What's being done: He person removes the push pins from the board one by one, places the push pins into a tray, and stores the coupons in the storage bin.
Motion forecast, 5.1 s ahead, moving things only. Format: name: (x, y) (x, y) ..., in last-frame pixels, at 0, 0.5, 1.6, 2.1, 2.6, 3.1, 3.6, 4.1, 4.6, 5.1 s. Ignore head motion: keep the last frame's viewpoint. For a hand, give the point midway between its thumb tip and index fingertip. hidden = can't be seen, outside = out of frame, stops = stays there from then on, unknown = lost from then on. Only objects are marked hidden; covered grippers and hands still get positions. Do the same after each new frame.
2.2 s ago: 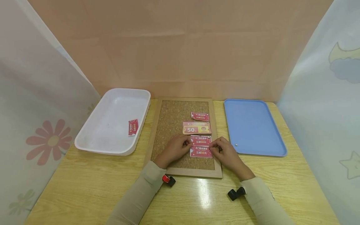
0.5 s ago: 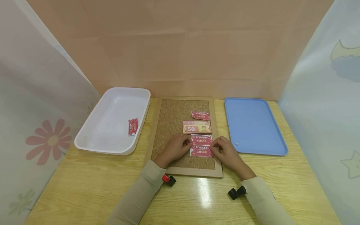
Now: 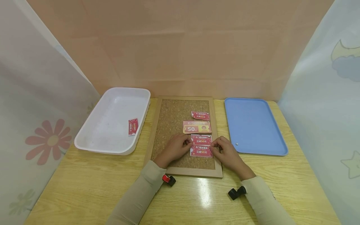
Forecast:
red coupon: (201, 151) (201, 151) (201, 149) (197, 138) (191, 127) (186, 122) (176, 118) (158, 113) (141, 113) (129, 117)
silver push pin: (210, 147) (211, 147) (215, 143) (217, 141) (216, 142) (216, 142) (217, 141) (222, 138) (233, 135) (239, 135)
left hand: (195, 146) (194, 146) (194, 143) (188, 132) (182, 123) (175, 119) (164, 115) (144, 112) (126, 113) (115, 119)
right hand: (214, 149) (214, 149) (220, 143) (221, 142) (220, 143) (219, 143) (221, 143) (227, 140) (238, 136) (244, 136)

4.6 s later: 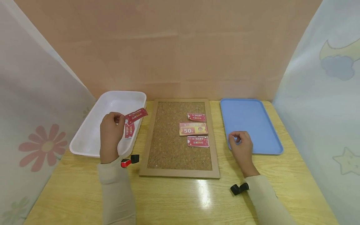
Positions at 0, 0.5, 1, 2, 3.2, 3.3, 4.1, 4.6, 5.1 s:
red coupon: (136, 116) (125, 120) (124, 124) (120, 129) (117, 138) stops
left hand: (122, 117) (111, 123) (111, 126) (111, 126) (134, 118) (139, 118) (164, 122) (173, 125) (180, 126)

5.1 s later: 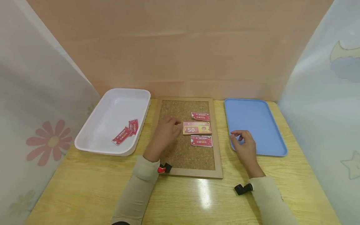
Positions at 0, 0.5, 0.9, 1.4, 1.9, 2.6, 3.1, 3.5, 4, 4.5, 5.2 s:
left hand: (183, 126) (189, 132) (192, 133) (196, 135) (196, 137) stops
right hand: (236, 135) (223, 137) (215, 136) (212, 135) (212, 137) stops

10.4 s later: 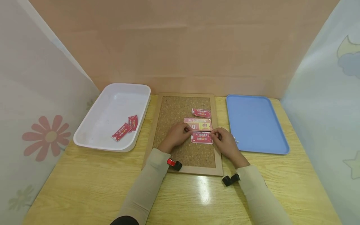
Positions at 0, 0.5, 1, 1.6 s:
red coupon: (201, 137) (201, 137) (199, 133) (192, 122)
silver push pin: (210, 134) (211, 133) (212, 131) (218, 129)
left hand: (194, 133) (194, 132) (191, 129) (183, 120)
right hand: (214, 136) (214, 135) (216, 133) (223, 129)

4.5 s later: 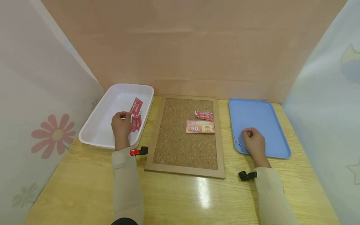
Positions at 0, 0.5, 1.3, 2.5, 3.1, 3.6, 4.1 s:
red coupon: (136, 108) (137, 108) (136, 118) (135, 119) (136, 126) (136, 126) hidden
left hand: (128, 114) (129, 114) (129, 114) (129, 114) (129, 112) (134, 107) (149, 103)

